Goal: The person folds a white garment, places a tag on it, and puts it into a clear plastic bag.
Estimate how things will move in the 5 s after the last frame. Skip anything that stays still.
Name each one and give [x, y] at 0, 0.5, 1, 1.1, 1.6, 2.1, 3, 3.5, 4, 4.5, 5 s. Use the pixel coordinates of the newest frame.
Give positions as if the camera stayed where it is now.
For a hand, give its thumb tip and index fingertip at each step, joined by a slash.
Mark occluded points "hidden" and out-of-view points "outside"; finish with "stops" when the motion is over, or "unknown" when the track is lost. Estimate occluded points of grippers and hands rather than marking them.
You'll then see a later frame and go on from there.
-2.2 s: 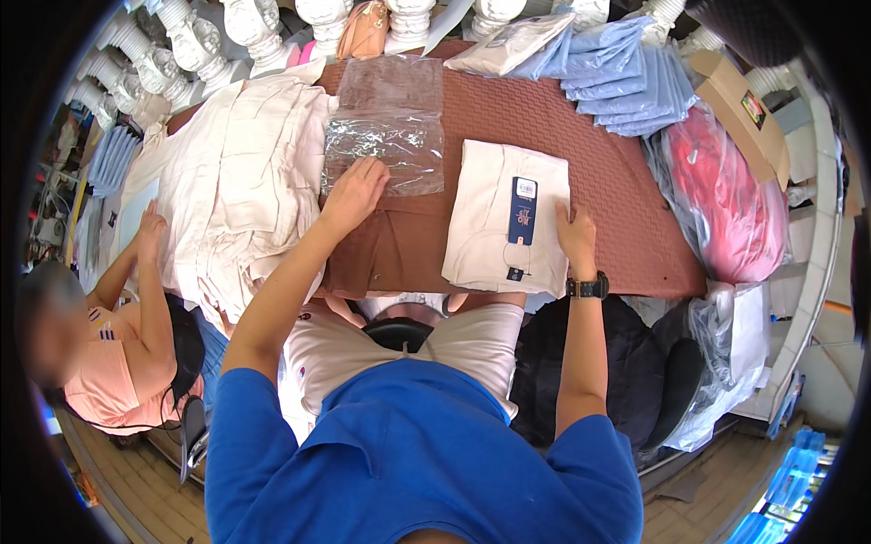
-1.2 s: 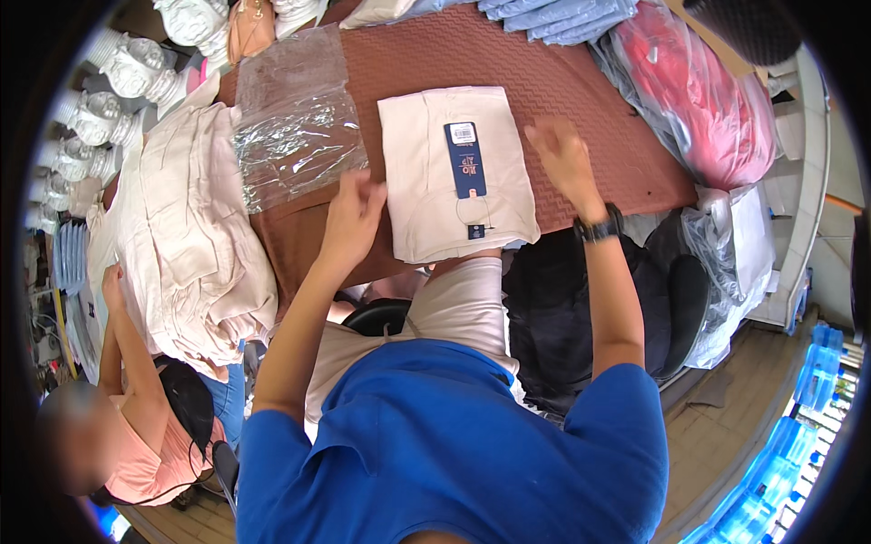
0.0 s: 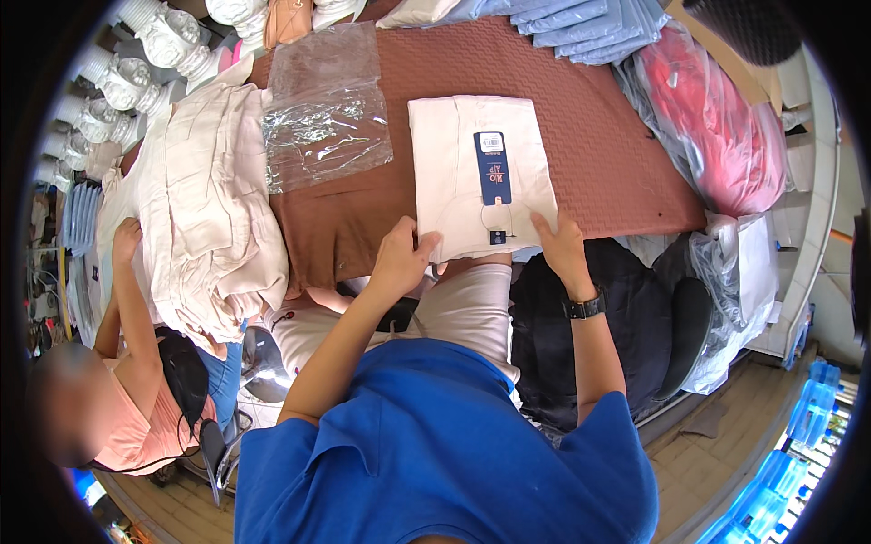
folded white garment with navy tag: [482, 175] [469, 191] [467, 188] [467, 188] [467, 188] [467, 188] [463, 191] [452, 187] [432, 184] stops
clear plastic bag: [327, 105] [327, 105] [327, 105] [323, 100] [321, 81] [372, 72] [354, 80] [359, 89] [351, 96] [354, 95] [370, 96]
left hand: [434, 235]/[420, 238] [418, 266]/[402, 266] [354, 153]/[350, 146] [347, 148]/[343, 141] [313, 149]/[305, 124] [394, 124]/[435, 95] [348, 112]/[372, 78] [393, 153]/[415, 114] [411, 159]/[428, 137] [442, 120]/[452, 87] [449, 133]/[469, 102]
right hand: [536, 213]/[545, 209] [525, 236]/[545, 234] [389, 162]/[380, 129] [394, 155]/[375, 129] [383, 86]/[384, 84] [488, 85]/[488, 65] [493, 148]/[493, 138] [477, 138]/[477, 125] [455, 115]/[439, 118] [462, 107]/[443, 111] [459, 112]/[450, 104]

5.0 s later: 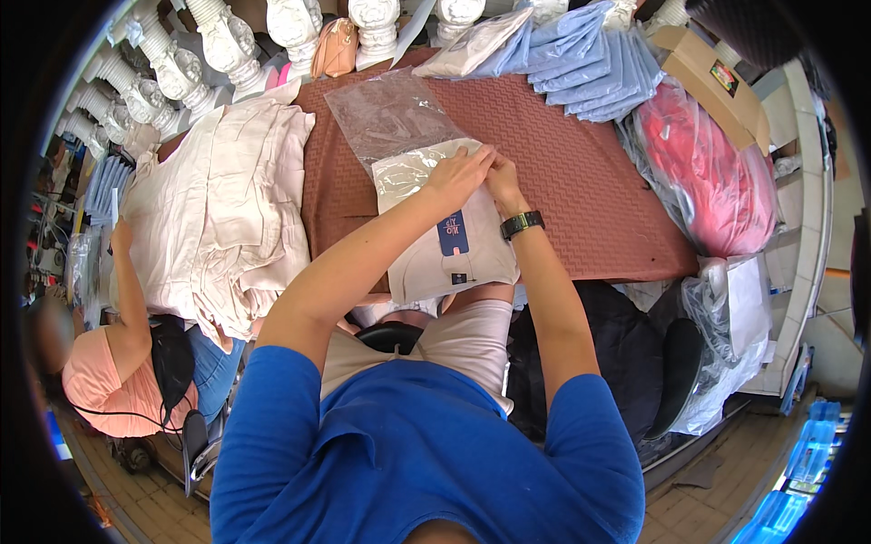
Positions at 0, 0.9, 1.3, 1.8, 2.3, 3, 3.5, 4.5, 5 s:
folded white garment with navy tag: [446, 220] [441, 221] [437, 221] [441, 219] [446, 220] [444, 218] [449, 215] [445, 204] [421, 211]
clear plastic bag: [401, 136] [413, 141] [418, 144] [420, 150] [417, 148] [418, 149] [414, 146] [407, 136] [407, 144]
left hand: [468, 176]/[488, 151] [461, 192]/[494, 174] [387, 220]/[375, 196] [417, 252]/[414, 246] [428, 256]/[442, 256] [429, 254]/[438, 252] [391, 235]/[412, 231] [396, 198]/[399, 192] [402, 288]/[419, 251]
right hand: [477, 160]/[470, 152] [483, 187]/[481, 174] [504, 218]/[515, 215] [494, 241]/[500, 239] [517, 262]/[528, 281] [489, 244]/[465, 231] [478, 243]/[465, 237] [461, 239]/[450, 232] [419, 247]/[422, 234]

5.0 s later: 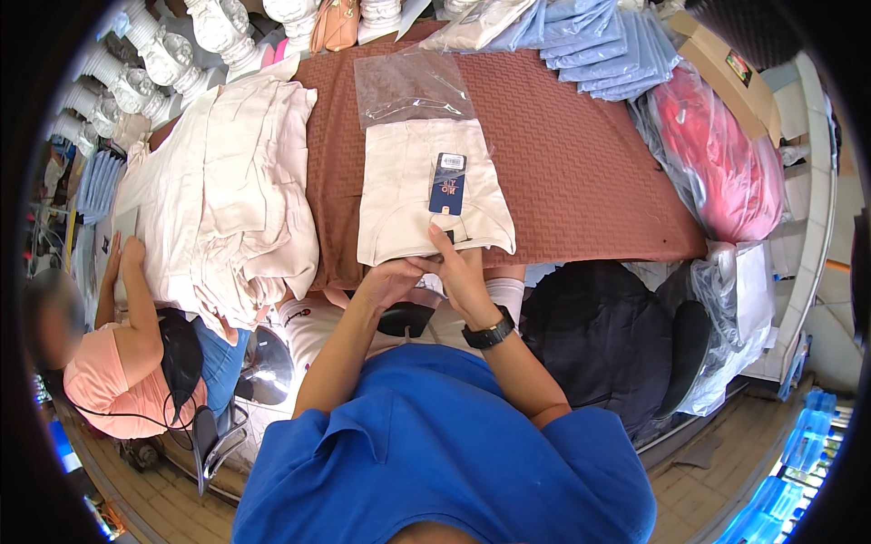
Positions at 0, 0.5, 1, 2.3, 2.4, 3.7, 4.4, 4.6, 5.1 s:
folded white garment with navy tag: [433, 188] [429, 191] [414, 192] [412, 171] [416, 170] [414, 150] [413, 152] [412, 151] [388, 113]
clear plastic bag: [419, 118] [421, 119] [423, 122] [423, 122] [427, 121] [421, 126] [404, 164] [403, 165] [370, 125]
left hand: [415, 269]/[432, 230] [424, 233]/[439, 226] [424, 238]/[438, 228] [445, 217]/[437, 193] [441, 212]/[434, 189] [412, 198]/[390, 176] [416, 198]/[408, 168] [412, 199]/[405, 166] [395, 147]/[397, 99]
right hand: [434, 226]/[435, 212] [488, 237]/[506, 234] [459, 242]/[470, 242] [475, 185]/[474, 183] [477, 191]/[473, 180] [421, 199]/[402, 184] [382, 252]/[363, 229] [371, 266]/[351, 241] [359, 249]/[354, 224]

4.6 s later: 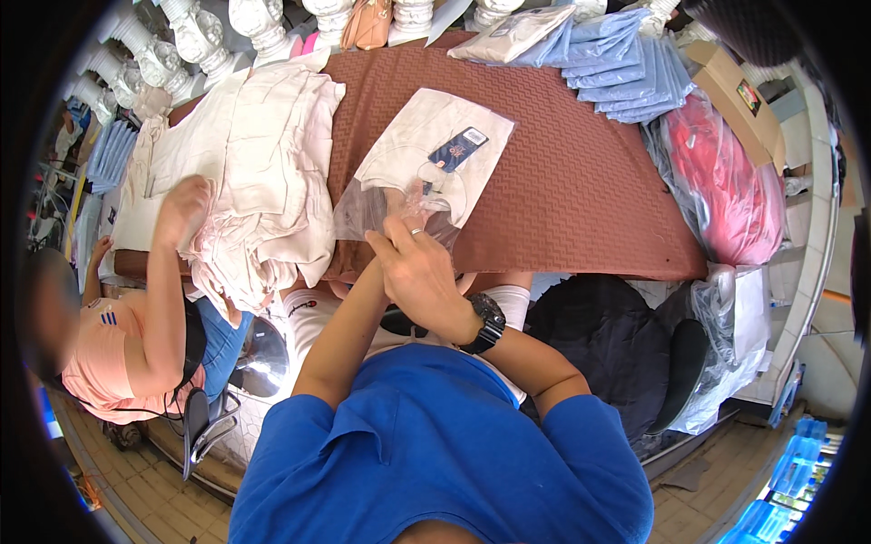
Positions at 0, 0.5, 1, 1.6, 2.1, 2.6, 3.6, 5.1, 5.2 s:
folded white garment with navy tag: [435, 154] [421, 113] [448, 160] [447, 156] [446, 166] stops
clear plastic bag: [429, 165] [403, 122] [441, 178] [440, 175] [442, 182] [447, 179] stops
left hand: [432, 199]/[427, 167] [423, 146]/[431, 100] [440, 225]/[447, 190] [429, 217]/[417, 176] [380, 240]/[382, 211] [397, 222]/[399, 212] [389, 231]/[389, 225] stops
right hand: [391, 257]/[375, 231] [385, 237]/[385, 212] [409, 321]/[407, 314] [444, 237]/[446, 207] [484, 248]/[485, 221] [500, 235]/[501, 223] [498, 239]/[500, 224] [513, 253]/[515, 224] [513, 253]/[517, 222]

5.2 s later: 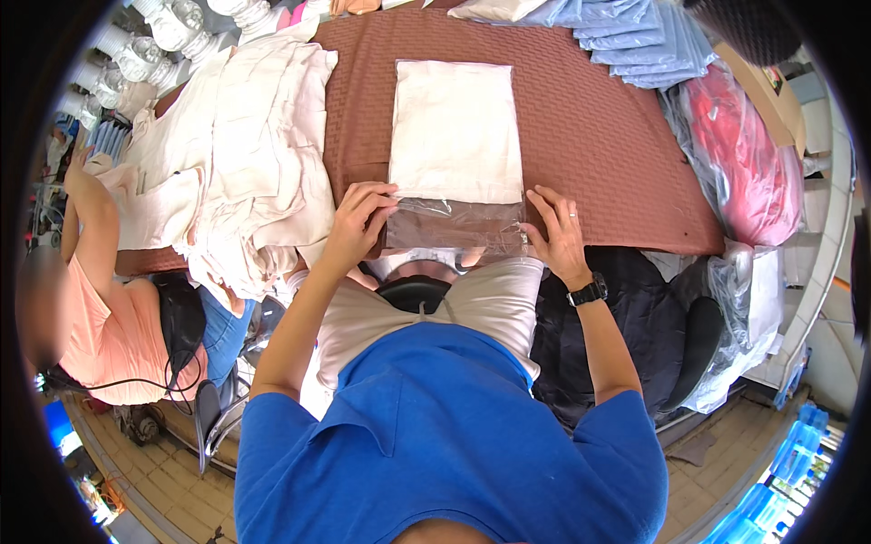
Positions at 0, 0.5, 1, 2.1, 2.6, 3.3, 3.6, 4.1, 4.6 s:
left hand: [391, 210]/[393, 201] [396, 209]/[396, 203] [397, 210]/[397, 202] [391, 199]/[391, 197] [393, 180]/[386, 190] [396, 177]/[385, 193] [393, 174]/[377, 178] [437, 169]/[435, 148] [400, 165]/[397, 153]
right hand: [527, 224]/[531, 192] [520, 225]/[521, 199] [523, 220]/[516, 202] [520, 209]/[520, 205] [520, 182]/[524, 191] [517, 176]/[525, 189] [511, 176]/[531, 181] [459, 171]/[465, 142] [506, 165]/[514, 160]

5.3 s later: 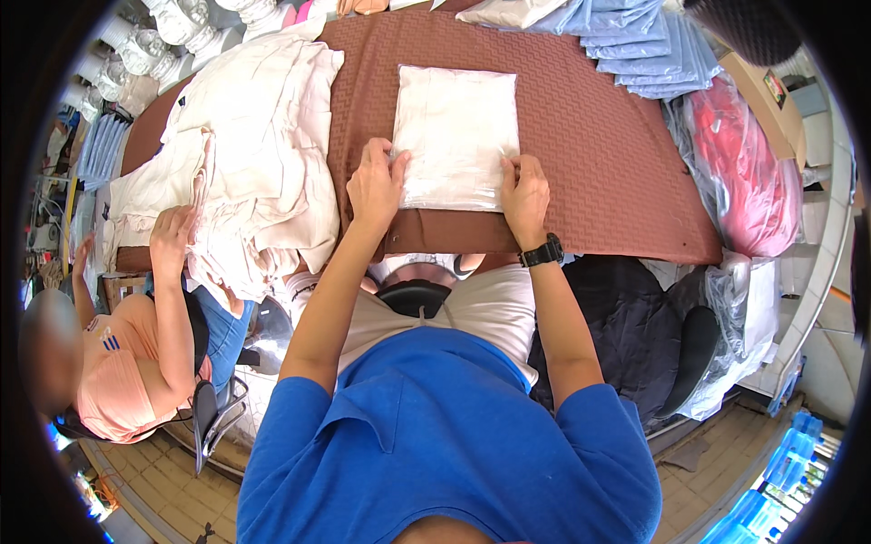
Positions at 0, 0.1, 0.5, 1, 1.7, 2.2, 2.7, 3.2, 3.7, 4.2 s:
left hand: [401, 155]/[391, 149] [404, 150]/[395, 138] [464, 175]/[472, 140] [459, 164]/[463, 142] [463, 140]/[467, 108] [460, 140]/[464, 109] stops
right hand: [509, 160]/[514, 164] [508, 160]/[514, 165] [513, 162]/[522, 159] [467, 134]/[470, 105] stops

